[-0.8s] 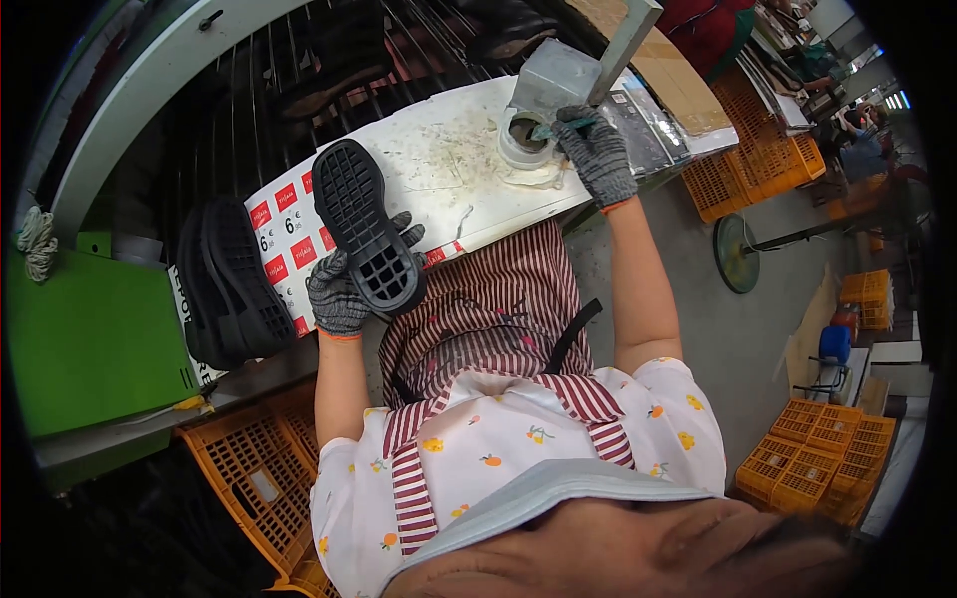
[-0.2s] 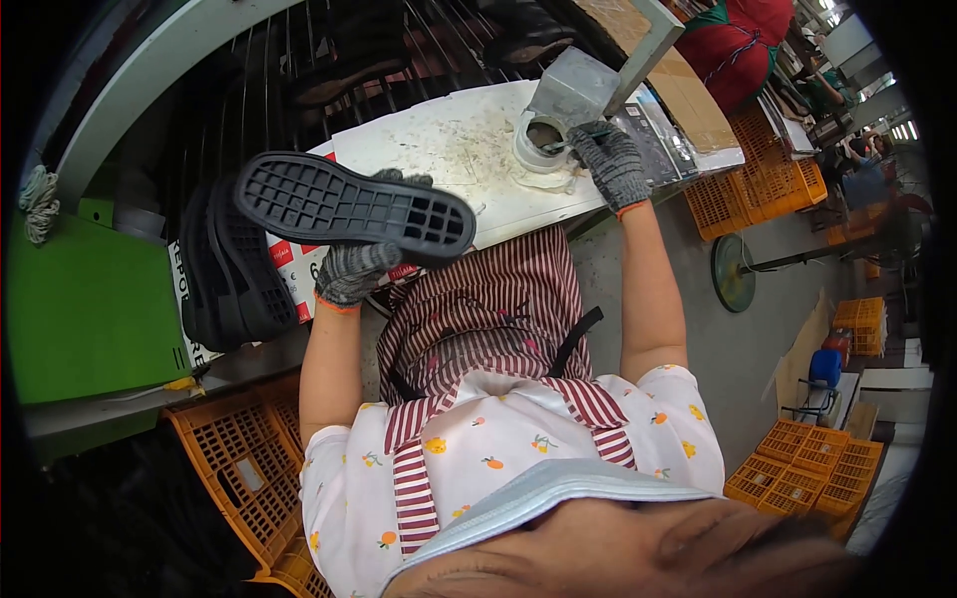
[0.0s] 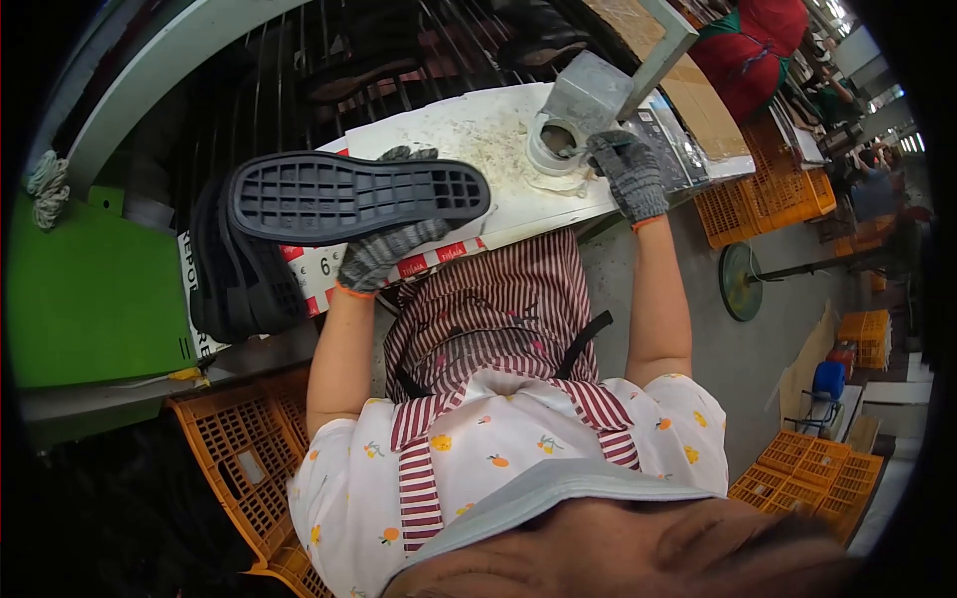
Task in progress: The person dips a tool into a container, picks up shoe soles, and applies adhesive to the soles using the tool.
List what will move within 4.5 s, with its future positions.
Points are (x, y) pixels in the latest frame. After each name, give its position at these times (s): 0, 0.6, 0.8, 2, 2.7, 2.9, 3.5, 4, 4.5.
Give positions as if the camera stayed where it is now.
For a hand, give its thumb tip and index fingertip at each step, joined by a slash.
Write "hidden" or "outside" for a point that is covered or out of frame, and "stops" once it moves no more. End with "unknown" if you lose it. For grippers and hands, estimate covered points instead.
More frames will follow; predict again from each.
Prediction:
black rubber shoe sole: (359, 196) (389, 240) (395, 246) hidden hidden hidden hidden hidden (432, 243)
teal glue brush: (586, 149) (519, 209) (488, 227) (476, 243) (403, 315) (425, 273) (420, 295) (415, 299) (422, 270)
left hand: (451, 229)/(436, 167) (473, 219)/(460, 178) (468, 215)/(457, 176) unknown
right hand: (593, 145)/(594, 147) (529, 217)/(530, 193) (488, 246)/(491, 214) (478, 259)/(478, 234) (405, 336)/(399, 307) (425, 293)/(426, 264) (420, 319)/(413, 284) (423, 322)/(405, 291) (440, 285)/(417, 258)

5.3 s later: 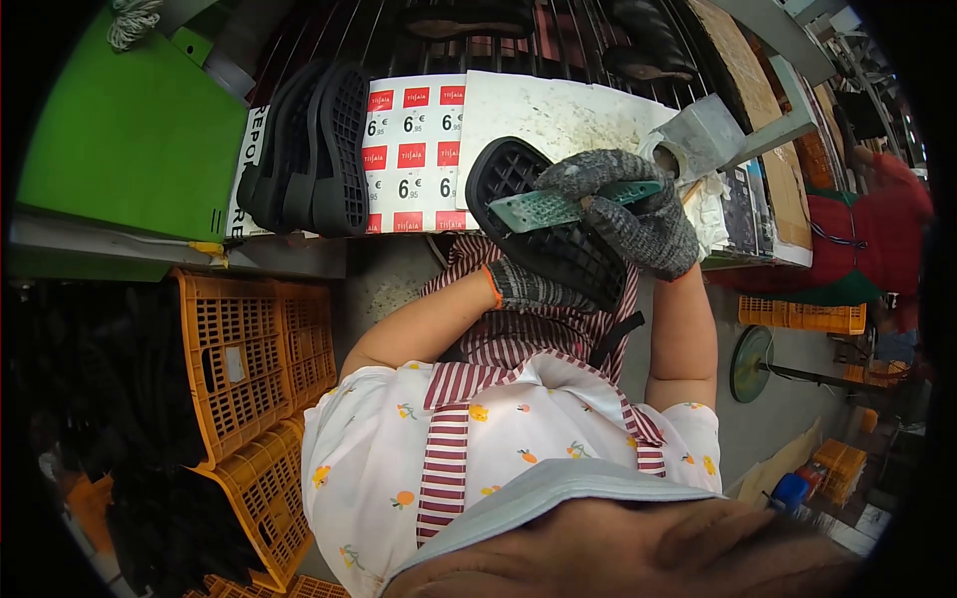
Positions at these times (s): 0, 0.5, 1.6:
black rubber shoe sole: (547, 232) (520, 176) (561, 185)
teal glue brush: (571, 203) (700, 164) (665, 185)
left hand: (578, 244)/(610, 243) (534, 233)/(547, 204) (512, 195)/(553, 195)
right hand: (588, 208)/(570, 183) (702, 169)/(697, 155) (675, 188)/(670, 171)

